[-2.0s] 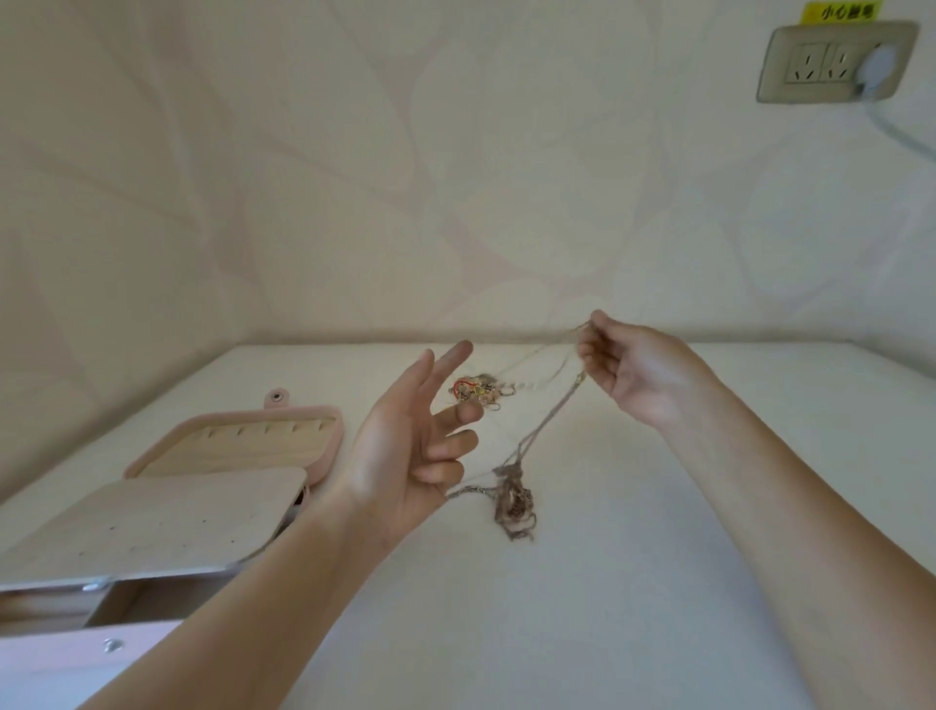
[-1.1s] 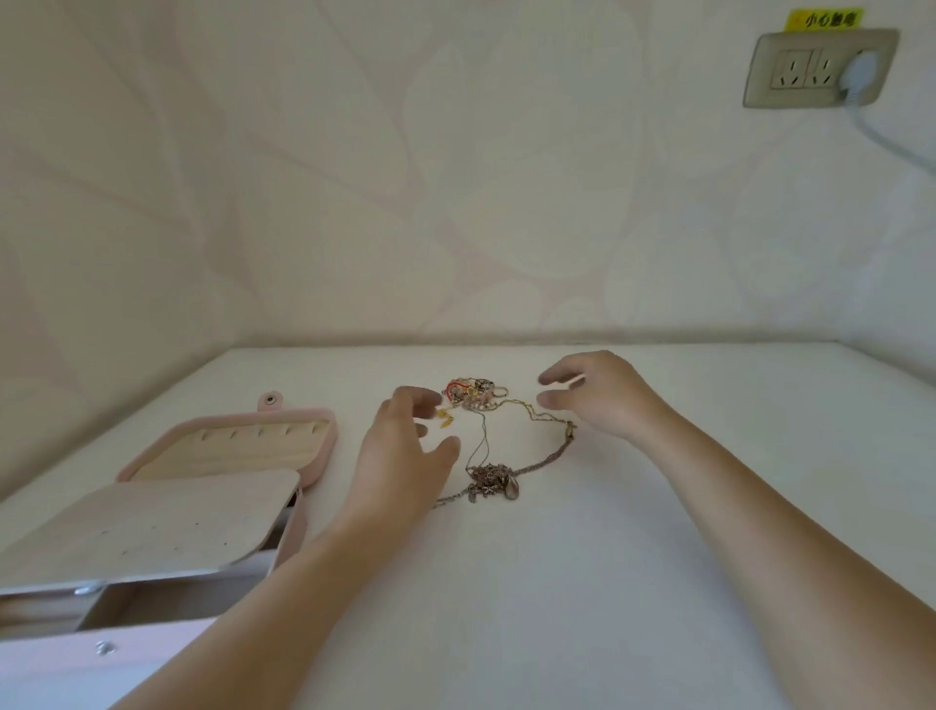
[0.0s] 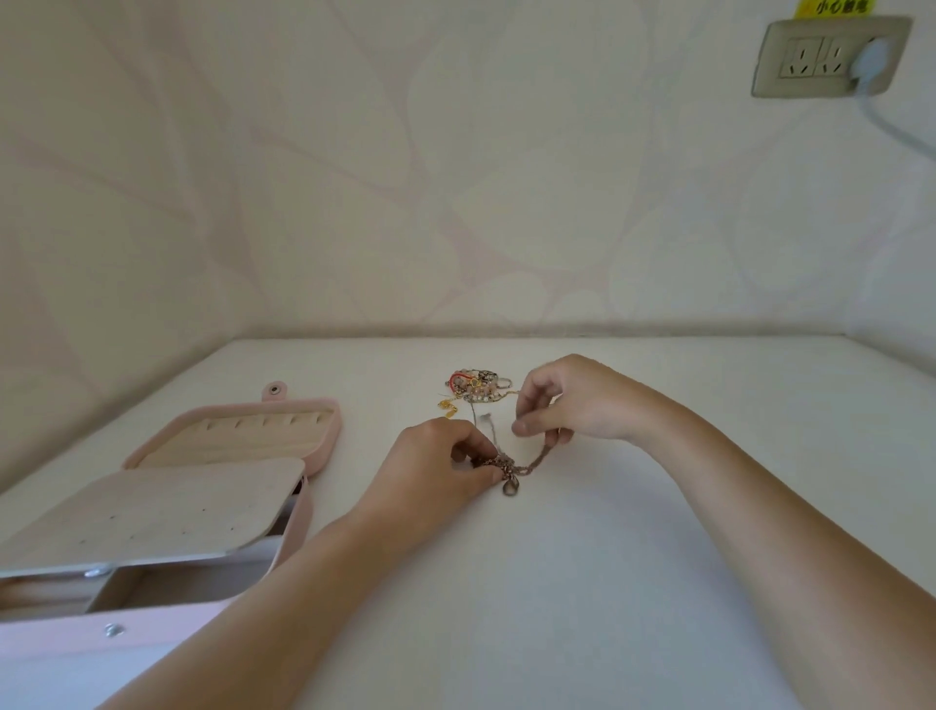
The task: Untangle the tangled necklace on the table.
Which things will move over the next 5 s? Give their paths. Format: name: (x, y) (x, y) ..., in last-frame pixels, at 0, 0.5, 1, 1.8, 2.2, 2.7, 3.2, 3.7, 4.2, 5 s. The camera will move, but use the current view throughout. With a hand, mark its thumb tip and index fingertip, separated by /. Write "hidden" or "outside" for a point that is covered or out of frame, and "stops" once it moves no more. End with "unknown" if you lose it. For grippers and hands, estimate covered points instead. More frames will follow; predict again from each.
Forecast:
tangled bunch of silver necklaces: (503, 470) (501, 461) (481, 465) (478, 450) (462, 448) (462, 474) (462, 475) (511, 419) (489, 464) (455, 480)
gold chain bracelet: hidden hidden hidden (517, 447) (495, 458) (511, 484) (504, 448) (543, 441) (514, 454) (496, 458)
left hand: (503, 466)/(503, 460) (507, 471)/(489, 474) (508, 459)/(497, 438) (494, 388)/(489, 423) (474, 368)/(469, 411) (420, 357)/(437, 382) (417, 360)/(398, 404) (396, 447)/(364, 462) (500, 412)/(498, 411) (443, 356)/(444, 367)
right hand: (511, 434)/(517, 422) (510, 455)/(507, 448) (488, 448)/(484, 426) (487, 415)/(485, 418) (471, 405)/(466, 400) (457, 445)/(460, 436) (513, 469)/(502, 461) (530, 360)/(515, 374) (495, 390)/(498, 402) (498, 393)/(488, 402)

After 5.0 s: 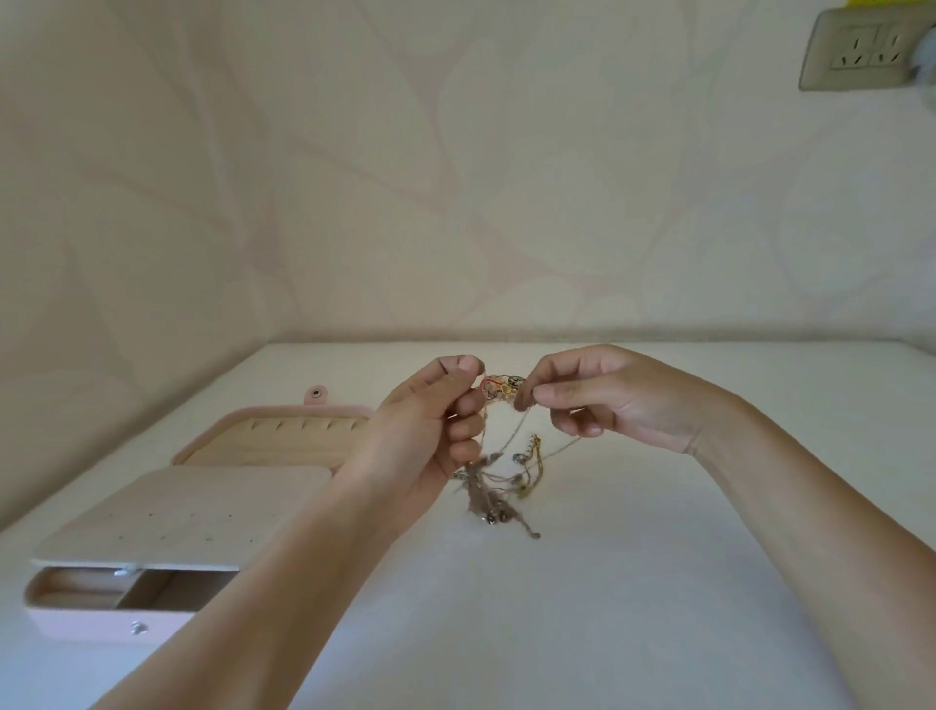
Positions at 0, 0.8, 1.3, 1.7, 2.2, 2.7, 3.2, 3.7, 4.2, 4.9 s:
tangled bunch of silver necklaces: (490, 490) (516, 478) (522, 533) (528, 530) (555, 550) (525, 511) (574, 450) (555, 462) (516, 505) (513, 509)
thin chain necklace with pendant: hidden (605, 384) (669, 462) (720, 468) (740, 480) (712, 472) (733, 428) (789, 416) (673, 464) (668, 476)
gold chain bracelet: (532, 468) (577, 447) (594, 477) (594, 477) (604, 479) (548, 458) (493, 450) (420, 466) (396, 470) hidden
left hand: (478, 364)/(479, 376) (495, 479)/(498, 516) (515, 605)/(480, 642) (521, 487)/(466, 498) (574, 520)/(572, 462) (512, 493)/(485, 436) (511, 501)/(455, 441) (578, 502)/(572, 452) (554, 441)/(542, 431) (549, 426)/(545, 444)
right hand: (533, 402)/(522, 411) (681, 289)/(671, 294) (745, 322)/(719, 329) (805, 367)/(789, 380) (701, 472)/(689, 455) (693, 477)/(718, 463) (779, 414)/(771, 425) (598, 443)/(596, 443) (540, 434)/(536, 425) (535, 414)/(534, 403)

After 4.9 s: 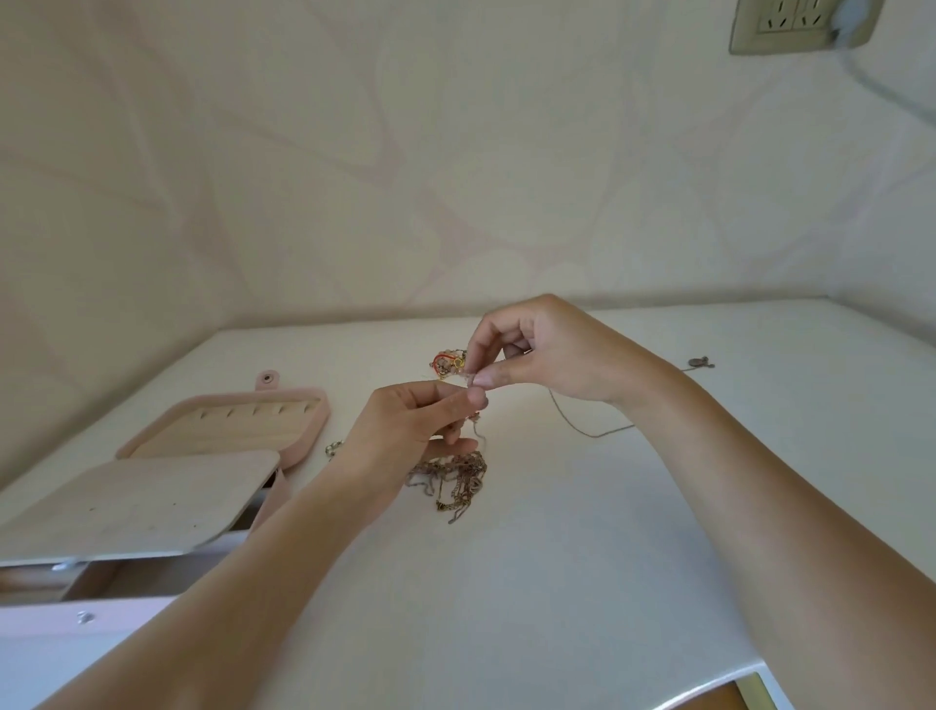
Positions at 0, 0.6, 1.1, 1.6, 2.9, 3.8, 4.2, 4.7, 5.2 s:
tangled bunch of silver necklaces: (455, 476) (442, 475) (427, 468) (428, 481) (414, 496) (452, 480) (487, 449) (498, 444) (473, 439)
thin chain necklace with pendant: (592, 435) (590, 423) (579, 425) (568, 424) (569, 409) (569, 423) (595, 424) (570, 421) (570, 421)
left hand: (485, 395)/(485, 412) (464, 383)/(466, 390) (425, 350)/(450, 343) (428, 356)/(442, 369) (444, 404)/(471, 404) (474, 429)/(481, 395) (487, 459)/(475, 407) (472, 437)/(469, 444) (488, 441)/(480, 429)
right hand: (473, 385)/(471, 375) (496, 357)/(467, 365) (489, 345)/(482, 359) (451, 383)/(461, 381) (484, 378)/(464, 377) (495, 361)/(494, 374) (547, 341)/(544, 356) (506, 407)/(505, 388) (481, 446)/(492, 435)

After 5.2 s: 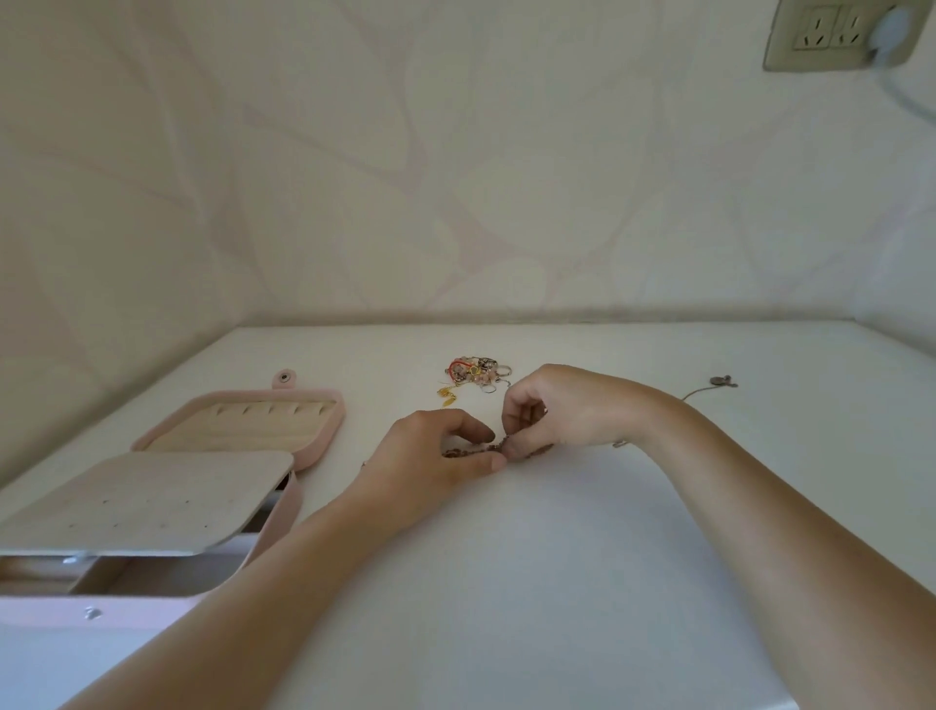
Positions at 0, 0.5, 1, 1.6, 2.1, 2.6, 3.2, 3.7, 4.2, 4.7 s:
tangled bunch of silver necklaces: (490, 449) (479, 447) (470, 446) (465, 431) (466, 430) (461, 432) (448, 415) (455, 414) (454, 397) (451, 402)
gold chain bracelet: hidden hidden hidden hidden hidden hidden (455, 459) (447, 468) (436, 467) (459, 458)
left hand: (506, 452)/(497, 439) (498, 436)/(487, 422) (487, 415)/(475, 416) (470, 408)/(477, 400) (478, 388)/(481, 407) (470, 397)/(469, 400) (440, 354)/(436, 366) (446, 346)/(442, 366) (418, 332)/(415, 356) (385, 318)/(400, 327)
right hand: (498, 457)/(510, 446) (493, 427)/(485, 412) (485, 403)/(467, 389) (455, 366)/(463, 396) (460, 371)/(462, 398) (449, 395)/(459, 420) (473, 373)/(455, 387) (471, 359)/(452, 365) (474, 342)/(478, 363) (473, 363)/(462, 379)

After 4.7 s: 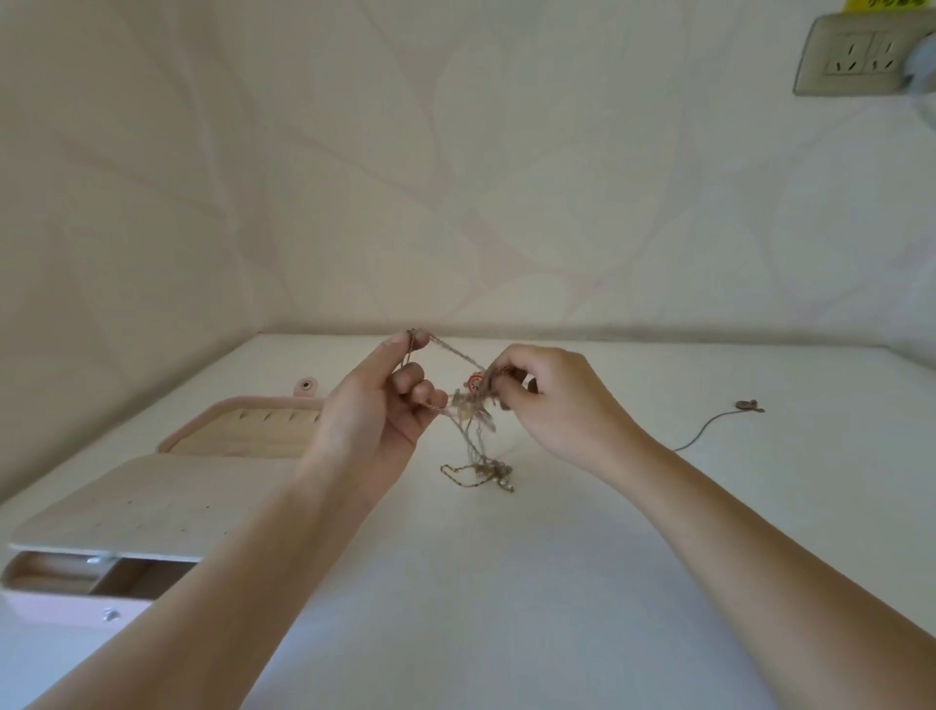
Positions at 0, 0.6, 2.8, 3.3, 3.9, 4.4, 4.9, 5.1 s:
tangled bunch of silver necklaces: (472, 417) (484, 402) (482, 434) (445, 490) (434, 496) (439, 494) (454, 533) (437, 611)
gold chain bracelet: (480, 474) (521, 484) (545, 493) (530, 481) (614, 461) (655, 464) (692, 489) (686, 513)
left hand: (411, 331)/(426, 341) (433, 346)/(450, 294) (556, 598)/(538, 465) (478, 674)/(467, 498) outside/(443, 517) (476, 623)/(432, 474) (450, 486)/(495, 484) (636, 480)/(630, 424)
right hand: (496, 379)/(484, 395) (551, 352)/(538, 361) (521, 379)/(517, 381) (523, 507)/(520, 480) (662, 454)/(666, 448) (700, 418)/(687, 414) (728, 418)/(705, 436) (701, 432)/(664, 462)

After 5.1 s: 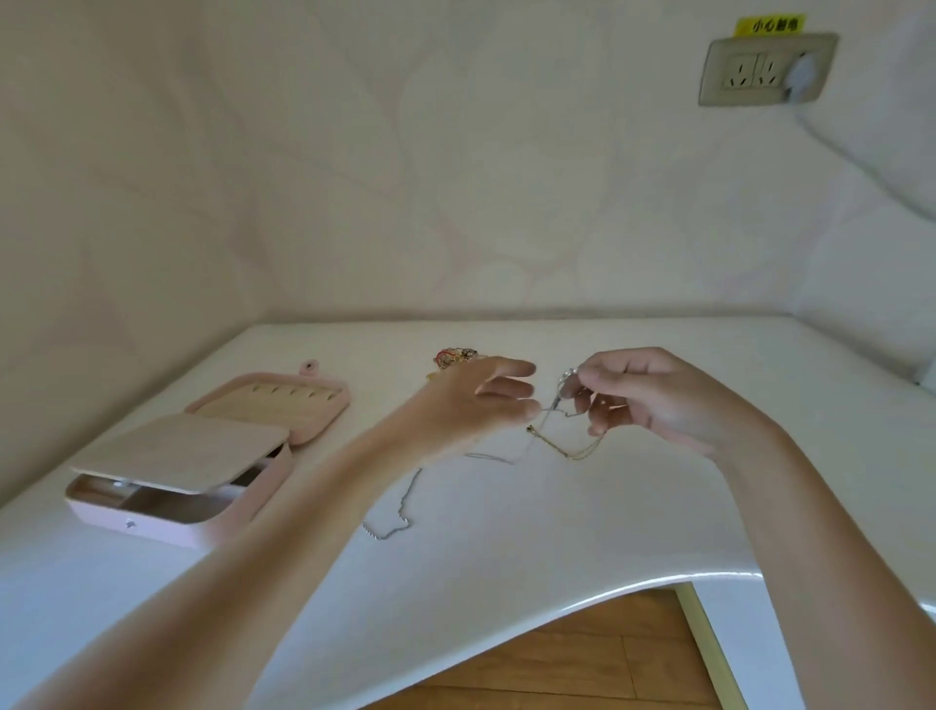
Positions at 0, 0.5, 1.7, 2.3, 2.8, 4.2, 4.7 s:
tangled bunch of silver necklaces: (402, 505) (487, 451) (457, 445) (497, 438) (536, 493) (487, 433) (519, 435)
gold chain bracelet: (573, 432) (565, 433) (655, 394) (642, 426) (630, 427) (727, 428) (727, 428)
left hand: (537, 410)/(541, 374) (524, 387)/(535, 410) (430, 383)/(442, 392) (483, 398)/(491, 408) (538, 471)/(554, 433) (420, 470)/(395, 411) (449, 454)/(391, 394)
right hand: (581, 375)/(562, 399) (536, 381)/(535, 394) (699, 367)/(697, 389) (677, 401)/(687, 401) (592, 434)/(577, 426) (568, 439)/(577, 404) (595, 420)/(586, 392)

